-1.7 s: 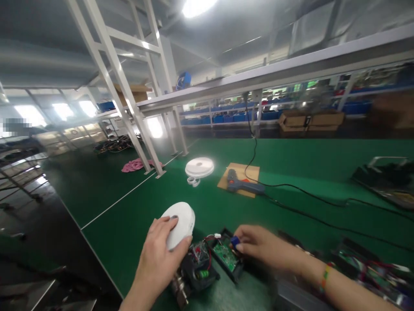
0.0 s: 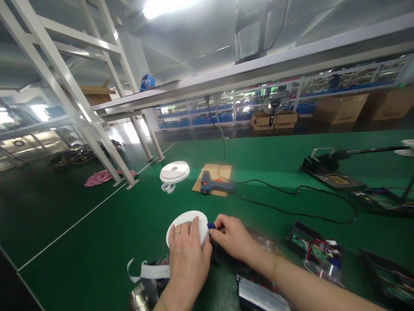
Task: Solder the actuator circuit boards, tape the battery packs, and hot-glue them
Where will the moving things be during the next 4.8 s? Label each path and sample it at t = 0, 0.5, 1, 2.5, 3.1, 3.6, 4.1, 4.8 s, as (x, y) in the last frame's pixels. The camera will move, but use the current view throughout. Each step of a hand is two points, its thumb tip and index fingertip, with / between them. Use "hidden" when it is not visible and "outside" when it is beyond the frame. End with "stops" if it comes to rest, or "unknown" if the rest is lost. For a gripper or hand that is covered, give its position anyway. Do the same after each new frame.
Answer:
white foam tape roll: (187, 228) (148, 214) (123, 244) stops
blue battery pack: (211, 225) (209, 225) (210, 225) (213, 284) hidden hidden (222, 288) (221, 289)
black housing with green circuit board: (201, 252) (200, 248) (200, 248) (196, 260) (196, 261) (200, 270) (204, 267) (204, 268)
left hand: (201, 235)/(196, 218) (162, 226)/(149, 209) (126, 245)/(126, 237) (207, 290)/(199, 271) (208, 285)/(207, 273) (209, 301)/(212, 289) stops
right hand: (214, 234)/(216, 235) (207, 228)/(210, 232) (202, 229)/(210, 232) (208, 278)/(214, 275) (211, 280)/(214, 278) (219, 276)/(216, 282) (221, 252)/(213, 262) (222, 272)/(221, 276)

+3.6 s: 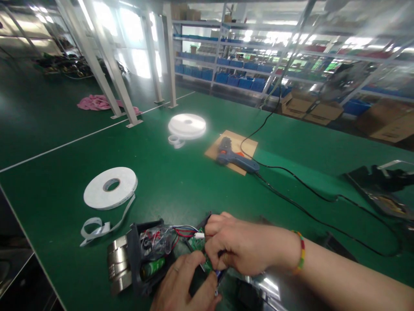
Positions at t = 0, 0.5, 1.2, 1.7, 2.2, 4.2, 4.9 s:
blue battery pack: hidden (218, 267) (217, 268) (229, 257) (243, 245) stops
black housing with green circuit board: (201, 247) (209, 249) (206, 247) (206, 243) (207, 250) (234, 227) (234, 227)
valve actuator with metal fitting: (143, 256) (143, 256) (143, 256) (143, 256) (131, 241) hidden hidden
right hand: (224, 264)/(221, 272) (239, 247)/(227, 257) (232, 266)/(229, 269) (233, 265)/(227, 261) (225, 271)/(197, 229) (251, 171)/(249, 162) (230, 160)/(232, 154)

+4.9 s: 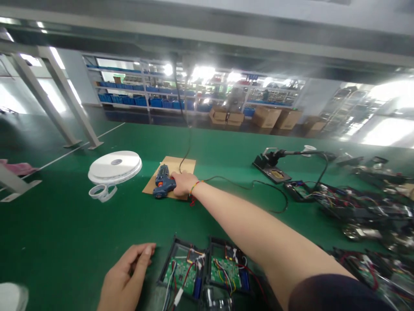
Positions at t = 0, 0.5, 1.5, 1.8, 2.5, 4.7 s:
blue hot glue gun: (166, 183) (199, 176) (213, 233) (211, 230) (211, 230) hidden
left hand: (152, 250)/(153, 249) (165, 277)/(170, 253) (159, 284)/(175, 274) (158, 284)/(165, 269) (157, 284)/(163, 275) (156, 268)/(163, 258)
right hand: (170, 189)/(172, 181) (205, 198)/(200, 195) (229, 251)/(224, 258) (226, 248)/(224, 259) (223, 249)/(225, 261) unknown

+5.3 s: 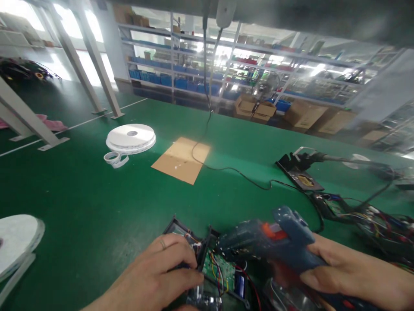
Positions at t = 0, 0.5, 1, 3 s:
black housing with green circuit board: (184, 238) (178, 251) (179, 251) hidden
blue hot glue gun: (272, 243) (267, 241) (266, 240) (383, 250)
left hand: outside/(206, 284) (155, 266)/(167, 262) (153, 261)/(164, 259) outside/(291, 277)
right hand: (300, 279)/(284, 281) (291, 277)/(286, 281) (290, 276)/(280, 276) outside/(388, 292)

